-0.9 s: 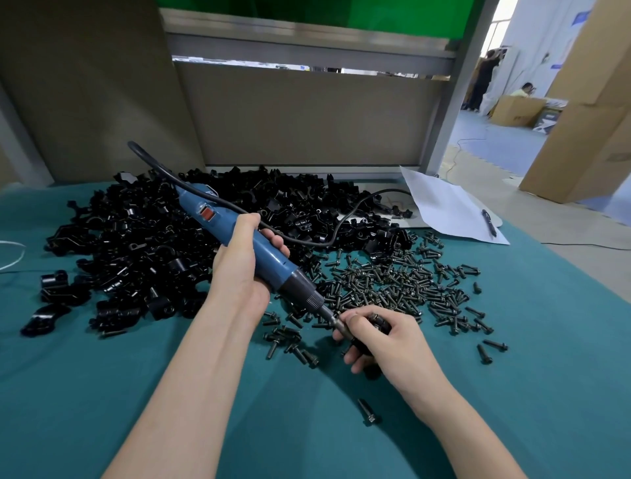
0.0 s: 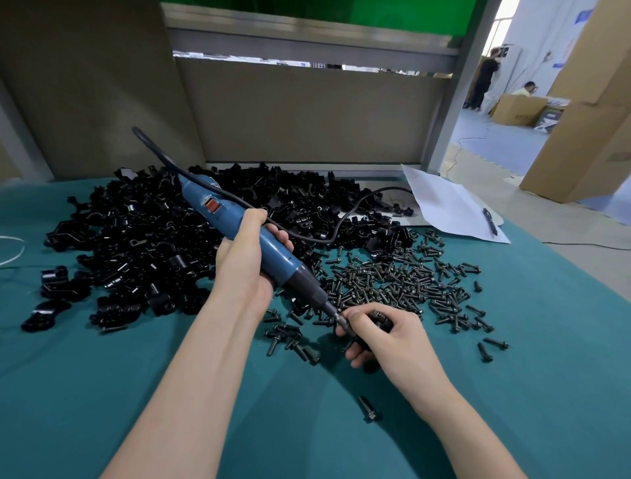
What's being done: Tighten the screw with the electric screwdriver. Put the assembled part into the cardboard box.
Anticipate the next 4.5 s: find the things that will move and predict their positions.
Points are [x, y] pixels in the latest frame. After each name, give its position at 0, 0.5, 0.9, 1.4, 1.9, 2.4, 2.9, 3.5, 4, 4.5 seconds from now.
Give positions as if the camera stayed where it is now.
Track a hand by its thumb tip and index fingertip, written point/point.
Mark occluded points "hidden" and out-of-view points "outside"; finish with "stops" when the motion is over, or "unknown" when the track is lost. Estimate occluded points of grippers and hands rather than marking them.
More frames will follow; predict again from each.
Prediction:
blue electric screwdriver: [258, 247] [262, 239] [263, 245] [226, 267] [215, 289] stops
black clamp assembly with screw: [370, 333] [374, 331] [379, 331] [395, 330] [396, 302] [394, 261] [477, 339] outside hidden hidden
left hand: [272, 213]/[265, 224] [277, 211]/[268, 223] [272, 213]/[266, 227] [216, 229]/[214, 235] [392, 306]/[385, 286] [384, 255]/[374, 271] [448, 330]/[450, 339] outside unknown
right hand: [350, 311]/[338, 321] [354, 312]/[340, 318] [360, 308]/[347, 316] [377, 291]/[373, 301] [398, 291]/[381, 274] [395, 272]/[362, 270] [496, 333]/[450, 348] outside outside [560, 411]/[453, 316]

